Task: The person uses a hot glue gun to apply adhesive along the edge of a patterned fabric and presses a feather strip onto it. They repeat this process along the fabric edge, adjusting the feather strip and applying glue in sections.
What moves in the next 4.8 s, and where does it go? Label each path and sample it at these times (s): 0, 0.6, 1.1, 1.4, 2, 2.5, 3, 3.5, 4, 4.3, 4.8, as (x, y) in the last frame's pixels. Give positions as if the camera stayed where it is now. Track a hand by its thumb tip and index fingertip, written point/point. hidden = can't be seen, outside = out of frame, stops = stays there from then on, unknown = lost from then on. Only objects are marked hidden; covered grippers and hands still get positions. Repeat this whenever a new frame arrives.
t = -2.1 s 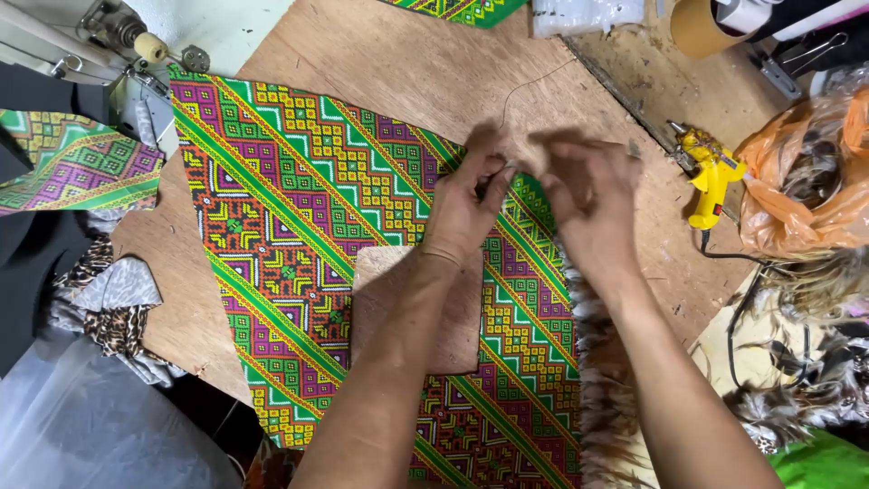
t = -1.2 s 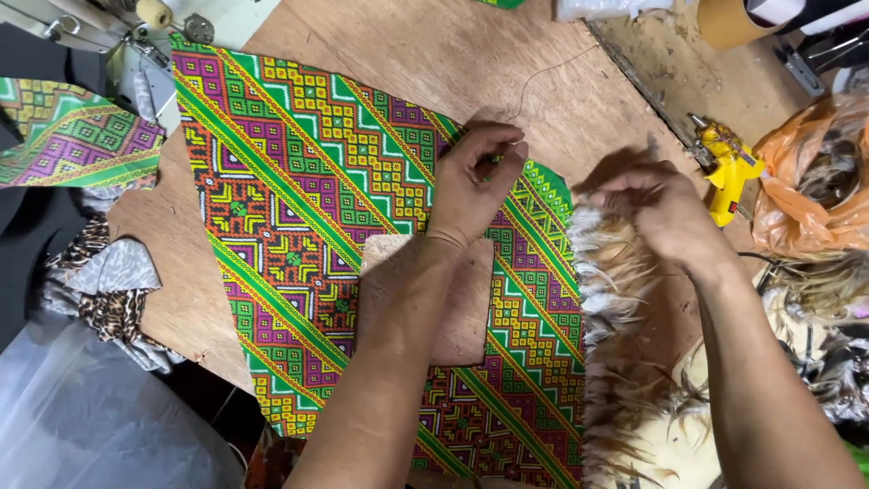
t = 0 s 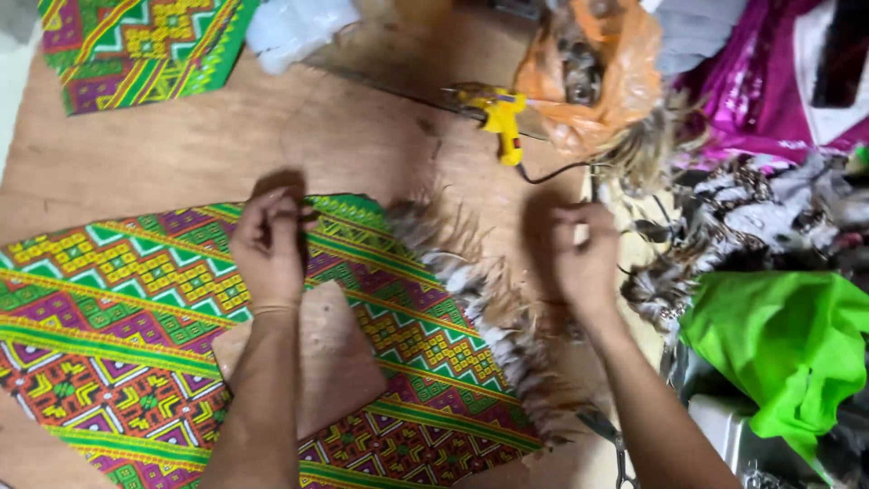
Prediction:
small brown and white feather: hidden hidden hidden (664, 221) (617, 338) (564, 328) (495, 287) (440, 266) (383, 209) (386, 210) (367, 218)
left hand: (290, 205)/(289, 190) (289, 202)/(303, 199) (295, 215)/(307, 212) (440, 344)/(455, 328) (615, 329)/(615, 324) (562, 334)/(557, 314) (490, 291)/(490, 280) (439, 269)/(441, 258) (351, 226)/(347, 216) (349, 227)/(348, 218) (358, 230)/(360, 222)
right hand: (565, 221)/(559, 217) (637, 237)/(626, 222) (667, 220)/(673, 221) (637, 219)/(650, 219) (610, 335)/(602, 333) (561, 327)/(548, 327) (551, 297)/(541, 252) (456, 264)/(453, 260) (392, 206)/(393, 199) (394, 213)/(397, 206) (376, 242)/(375, 203)

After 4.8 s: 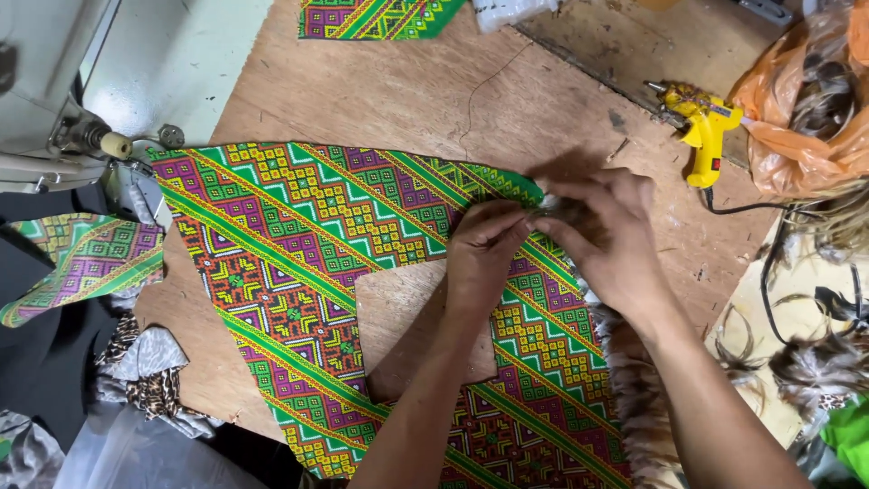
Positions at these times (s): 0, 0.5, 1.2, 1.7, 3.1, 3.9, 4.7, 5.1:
yellow hot glue gun: (705, 128) (705, 128) (705, 128) (705, 128) (618, 162) (593, 146) stops
left hand: (525, 213)/(529, 205) (510, 209)/(512, 192) (508, 210)/(513, 193) (506, 211)/(512, 192) (499, 210)/(497, 185) stops
right hand: (541, 230)/(554, 190) (551, 196)/(554, 188) (546, 200)/(553, 194) (548, 192)/(555, 180) (610, 187)/(610, 161) (582, 165)/(599, 144) (597, 178)/(615, 138) (585, 165)/(603, 138)

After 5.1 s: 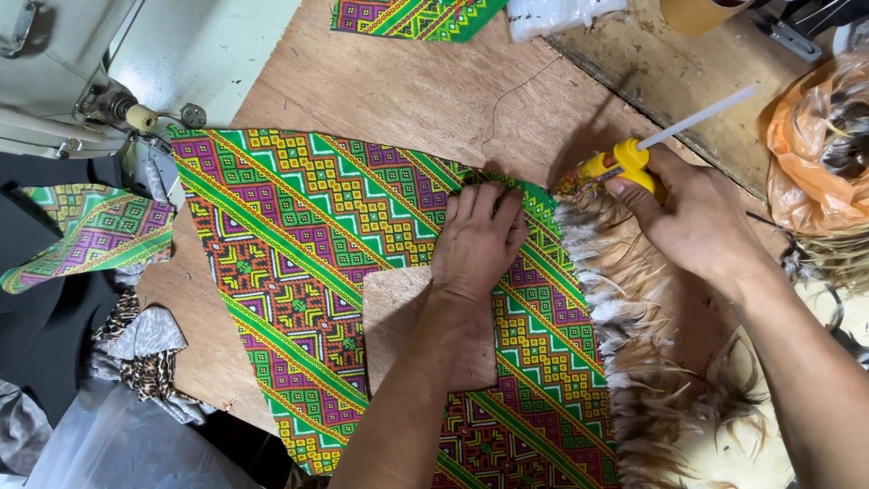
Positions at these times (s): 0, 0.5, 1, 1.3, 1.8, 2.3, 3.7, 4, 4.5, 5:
yellow hot glue gun: (622, 163) (642, 176) (674, 145) (707, 143) (698, 150) stops
thin tan feather with white base: hidden hidden hidden hidden hidden outside (644, 302) (623, 282) (539, 168) (540, 161)
left hand: (517, 216)/(516, 196) (517, 221)/(530, 197) (515, 221)/(532, 197) (514, 223)/(515, 220) (526, 214)/(545, 195) (527, 215)/(546, 188) (625, 305)/(627, 302) (603, 287)/(609, 284) (518, 168)/(516, 159) (517, 169)/(515, 158)
right hand: (610, 182)/(628, 157) (634, 198)/(635, 174) (654, 157)/(663, 147) (746, 138)/(745, 141) outside outside (693, 346)/(724, 307) (646, 338)/(637, 304) (562, 197)/(566, 193) (556, 206)/(564, 199)

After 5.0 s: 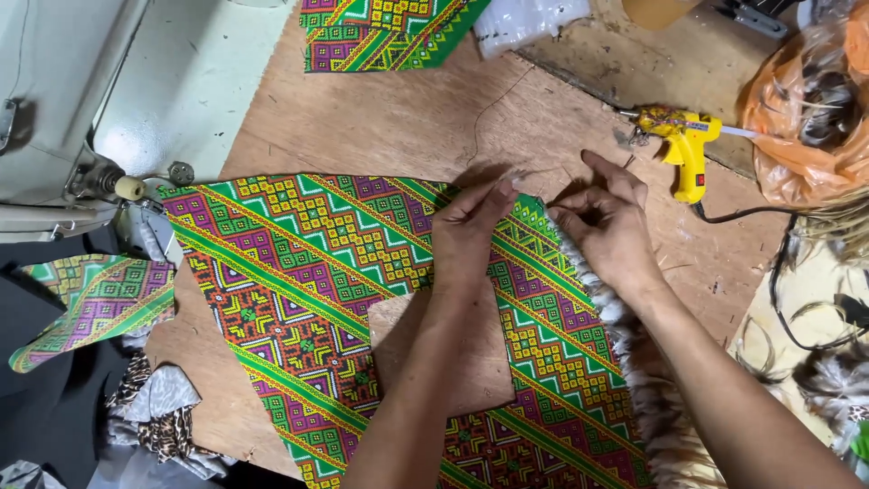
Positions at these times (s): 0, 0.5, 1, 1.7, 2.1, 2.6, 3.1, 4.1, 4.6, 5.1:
thin tan feather with white base: (530, 175) (536, 185) (544, 185) (552, 202) stops
left hand: (509, 186)/(505, 174) (515, 186)/(513, 175) (508, 187)/(506, 165) (500, 189)/(501, 168) (497, 189)/(502, 169) (497, 192)/(501, 170) (496, 200)/(507, 183) (510, 201)/(515, 190) (675, 335)/(688, 336) (778, 378)/(768, 368)
right hand: (552, 214)/(558, 207) (564, 203)/(583, 158) (545, 195)/(545, 185) (550, 199)/(550, 188) (546, 207)/(550, 198) (543, 198)/(547, 184) (734, 322)/(722, 342) outside outside outside

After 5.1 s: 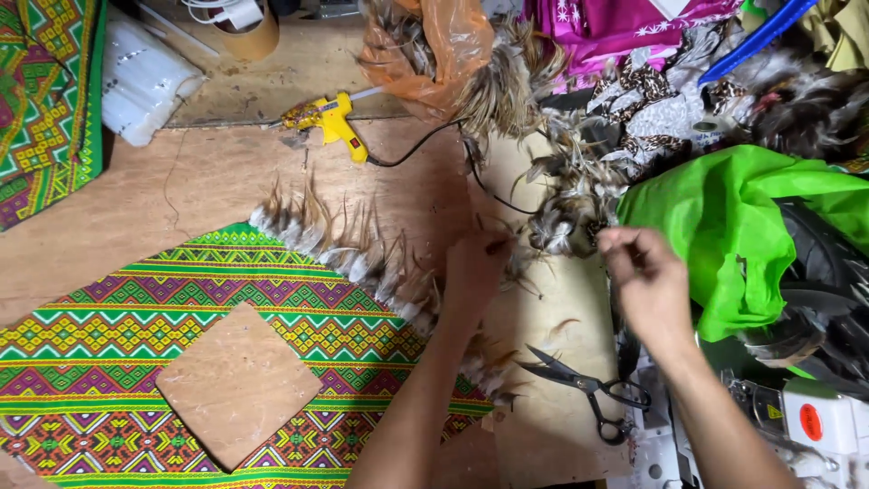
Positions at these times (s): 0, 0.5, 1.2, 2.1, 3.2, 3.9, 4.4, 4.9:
yellow hot glue gun: (333, 120) (333, 120) (333, 120) (333, 120) (322, 117) (263, 159) (251, 170) (267, 164)
dark curved feather: (592, 239) (486, 250) (479, 223) (409, 224) (190, 218) (162, 227) stops
left hand: (511, 244)/(511, 240) (476, 244)/(483, 241) (440, 240)/(446, 218) (392, 230)/(405, 235) (168, 231)/(177, 228) (145, 241)/(159, 236) stops
right hand: (609, 246)/(602, 238) (483, 253)/(481, 244) (483, 218)/(490, 198) (415, 251)/(414, 236) (330, 152)/(332, 126) (250, 180)/(276, 156) (236, 190)/(262, 163) (264, 186)/(275, 160)

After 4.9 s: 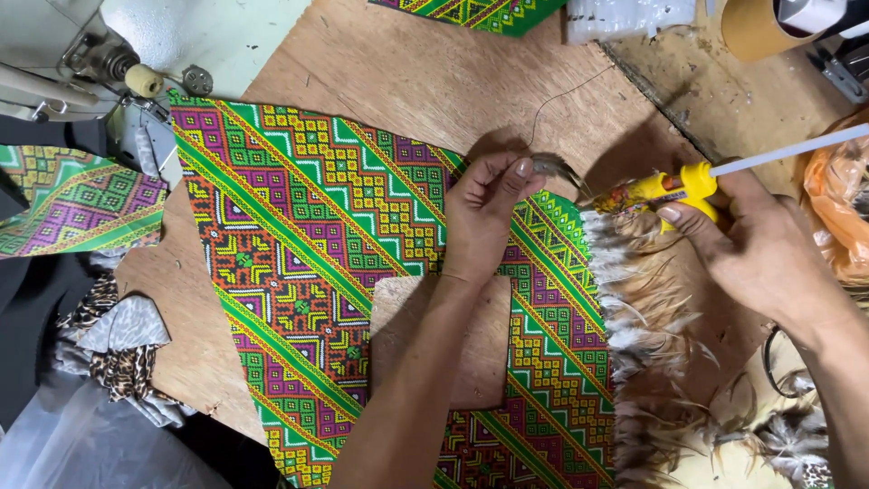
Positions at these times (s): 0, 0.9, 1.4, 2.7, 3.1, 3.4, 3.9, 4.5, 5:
yellow hot glue gun: (679, 187) (649, 169) (753, 155) (758, 163) (758, 163) (758, 163) (758, 163) (758, 163) (807, 166)
dark curved feather: (554, 168) (554, 168) (571, 168) (607, 190) (604, 191) (605, 189) (611, 191) stops
left hand: (525, 169)/(528, 165) (526, 168)/(530, 163) (537, 171)/(538, 165) (532, 165)/(532, 146) stops
right hand: (673, 216)/(693, 193) (637, 187)/(659, 168) (771, 140)/(772, 178) (608, 200)/(581, 188) (593, 201)/(585, 188) (590, 211)/(590, 168) (589, 210)/(588, 204) (836, 150)/(803, 208) (776, 215)/(806, 176)

